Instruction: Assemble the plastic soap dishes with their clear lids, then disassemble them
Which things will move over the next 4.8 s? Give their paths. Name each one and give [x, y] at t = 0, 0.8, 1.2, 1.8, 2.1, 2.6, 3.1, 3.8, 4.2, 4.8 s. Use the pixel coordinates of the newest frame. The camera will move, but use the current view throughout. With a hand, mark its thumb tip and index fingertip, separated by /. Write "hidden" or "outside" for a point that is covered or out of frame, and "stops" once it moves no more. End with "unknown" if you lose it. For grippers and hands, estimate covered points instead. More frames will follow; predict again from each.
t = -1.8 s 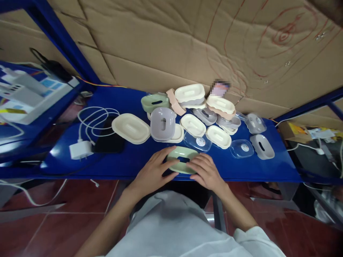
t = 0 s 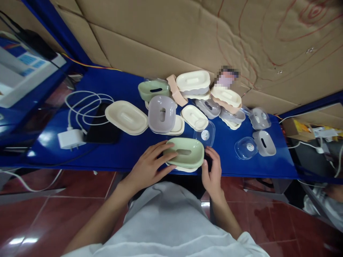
green soap dish: [185, 153] [183, 157] [184, 154] [181, 153] [182, 153] [181, 154] [183, 155] [284, 147] stops
cream soap dish tray: [186, 166] [183, 160] hidden hidden hidden hidden hidden hidden hidden hidden
clear lid with sticker: [205, 133] [205, 133] [205, 133] [213, 141] [189, 153] [183, 153] [185, 154] [286, 145] stops
left hand: [172, 165]/[178, 155] [176, 172]/[180, 161] [175, 167]/[179, 159] [172, 164]/[176, 149] [174, 165]/[174, 141] [174, 166]/[176, 145] [174, 167]/[176, 147] [172, 160]/[176, 152] [173, 159]/[176, 152] [171, 156]/[175, 148]
right hand: [204, 164]/[204, 152] [189, 175]/[188, 166] [190, 172]/[186, 161] [210, 150]/[218, 141] [192, 165]/[194, 153] [186, 167]/[184, 155] [186, 169]/[189, 149] [285, 145]/[296, 148] [256, 150]/[263, 145] [255, 146]/[267, 141]

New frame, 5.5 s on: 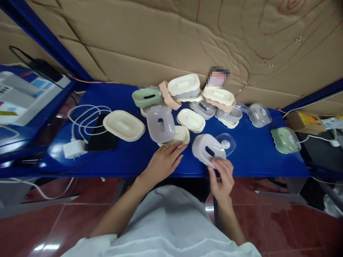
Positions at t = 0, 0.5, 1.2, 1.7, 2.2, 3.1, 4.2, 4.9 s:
lavender soap dish: [209, 151] [193, 155] [177, 155] [177, 157] [178, 155] [178, 156] [257, 140] [259, 142]
cream soap dish tray: [177, 136] [175, 149] hidden hidden hidden hidden hidden hidden
clear lid with sticker: [225, 145] [225, 145] [225, 145] [225, 147] [212, 157] [179, 154] [258, 139] [260, 140]
lavender soap dish: [161, 124] [161, 124] [161, 124] [161, 124] [161, 124] [161, 124] [161, 124] [173, 129]
left hand: [180, 155]/[186, 146] [175, 161]/[176, 157] [170, 168]/[169, 158] [166, 168]/[172, 160] [169, 168]/[170, 159] [170, 170]/[167, 148] [168, 164]/[171, 156] [167, 159]/[164, 140]
right hand: [215, 168]/[215, 161] [199, 171]/[195, 166] [184, 172]/[176, 164] [224, 158]/[228, 144] [212, 168]/[220, 156] [183, 169]/[182, 153] [246, 147]/[266, 138] [180, 149]/[175, 135]

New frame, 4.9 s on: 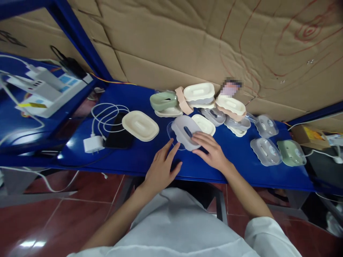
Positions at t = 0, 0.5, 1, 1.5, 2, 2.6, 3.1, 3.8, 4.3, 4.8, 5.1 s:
lavender soap dish: [188, 133] [188, 163] [195, 168] [204, 157] [209, 148] [205, 149] [206, 150] [201, 148] [281, 143] [281, 140] [279, 139]
cream soap dish tray: [204, 125] [202, 127] [204, 151] [205, 157] hidden hidden hidden hidden hidden hidden hidden
clear lid with sticker: [173, 133] [173, 133] [173, 133] [173, 133] [179, 132] [186, 137] [207, 147] [201, 146] [282, 141] [282, 138] [281, 138]
left hand: [179, 161]/[179, 143] [182, 173]/[185, 171] [192, 179]/[194, 177] [202, 168]/[206, 165] [185, 153]/[191, 146] [181, 153]/[179, 150] [196, 157]/[193, 141] [193, 157]/[193, 143] [193, 159]/[196, 152] stops
right hand: [193, 152]/[190, 139] [209, 155]/[206, 142] [218, 169]/[213, 162] [209, 174]/[208, 163] [212, 165]/[210, 155] [207, 170]/[216, 155] [210, 160]/[215, 147] [201, 163]/[206, 146] [265, 148]/[288, 142] [263, 145]/[300, 142] [260, 147]/[293, 144]

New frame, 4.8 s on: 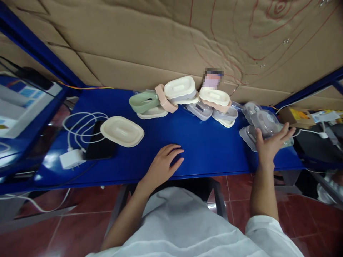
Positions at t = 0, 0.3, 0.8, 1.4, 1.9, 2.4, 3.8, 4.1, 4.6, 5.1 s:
cream soap dish tray: [215, 96] [215, 96] [215, 96] [219, 106] [182, 132] [181, 131] hidden hidden hidden hidden
pink soap dish: [215, 105] [215, 105] [215, 105] [215, 105] [217, 98] [191, 123] [184, 127] stops
left hand: [181, 158]/[184, 152] [182, 158]/[184, 152] [182, 158]/[185, 153] [179, 137]/[183, 127] [173, 140]/[179, 137] [174, 133]/[181, 120] [175, 136]/[178, 132] [176, 136]/[178, 132] [178, 138]/[178, 132] [177, 138]/[178, 126]
right hand: [252, 132]/[285, 124] [248, 135]/[279, 127] [251, 131]/[272, 120] [216, 119]/[217, 112] [214, 116]/[216, 105] [197, 136]/[193, 132] [199, 121]/[200, 108] [201, 116]/[204, 108] [200, 116]/[206, 104] [202, 125]/[209, 113]

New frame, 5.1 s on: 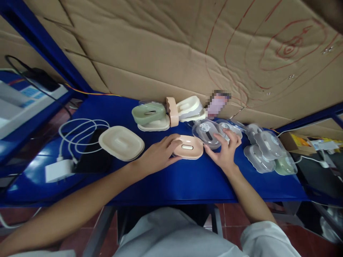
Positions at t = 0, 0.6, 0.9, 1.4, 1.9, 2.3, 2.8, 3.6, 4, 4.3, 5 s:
pink soap dish: [188, 147] [188, 147] [189, 146] [187, 147] [188, 151] [230, 164] [243, 162] stops
clear lid with sticker: [208, 133] [188, 144] [189, 144] [187, 144] [188, 149] [231, 162] [244, 160] stops
lavender soap dish: [208, 135] [208, 134] [208, 134] [208, 134] [208, 134] [208, 134] [208, 134] [228, 129] [194, 142] [186, 144] [189, 150]
cream soap dish tray: [188, 105] [188, 105] [188, 105] [188, 105] [188, 105] [188, 105] [189, 109] [202, 130] [191, 153] hidden hidden
clear lid with sticker: [232, 129] [232, 129] [232, 129] [232, 129] [232, 129] [232, 129] [232, 129] [232, 129] [232, 129] [232, 129] [223, 129]
left hand: [180, 156]/[182, 143] [180, 155]/[184, 139] [180, 154]/[185, 140] [179, 154]/[186, 145] [181, 159]/[187, 151] [182, 162]/[188, 155] [178, 122]/[179, 111] [192, 140]/[196, 136] [179, 155]/[193, 153] [179, 155]/[181, 153] [181, 160]/[182, 159]
right hand: [207, 144]/[215, 133] [195, 156]/[193, 142] [195, 159]/[194, 143] [193, 160]/[193, 143] [194, 165]/[195, 148] [231, 178]/[242, 165] [201, 147]/[203, 138] [219, 139]/[223, 131] [198, 155]/[194, 149] [192, 160]/[185, 153] [217, 134]/[222, 125]

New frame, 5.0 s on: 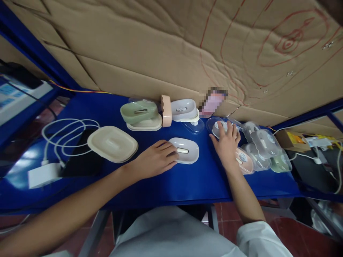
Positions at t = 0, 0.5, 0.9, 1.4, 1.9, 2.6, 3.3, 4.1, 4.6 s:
lavender soap dish: [183, 151] [180, 149] [179, 147] [179, 146] [182, 147] [280, 203] [268, 182] [271, 184] [271, 184]
clear lid with sticker: [219, 128] [184, 144] [181, 145] [181, 142] [183, 143] [282, 201] [270, 180] [273, 182] [273, 182]
lavender soap dish: [223, 131] [223, 131] [223, 131] [223, 131] [223, 131] [223, 131] [223, 131] [219, 128] [203, 130]
pink soap dish: [166, 111] [166, 111] [166, 111] [166, 111] [166, 111] [166, 111] [166, 111] [167, 121] [172, 132]
left hand: [175, 161]/[177, 159] [174, 157]/[183, 141] [172, 156]/[177, 146] [174, 155]/[177, 145] [173, 154]/[177, 145] [171, 153]/[167, 151] [170, 150]/[173, 139] [169, 136]/[172, 128] [173, 140]/[176, 128]
right hand: [213, 133]/[218, 123] [192, 158]/[188, 142] [185, 161]/[181, 146] [185, 158]/[180, 144] [183, 159]/[182, 142] [270, 202]/[294, 203] [270, 178]/[287, 173] [211, 133]/[213, 126] [196, 138]/[199, 130]

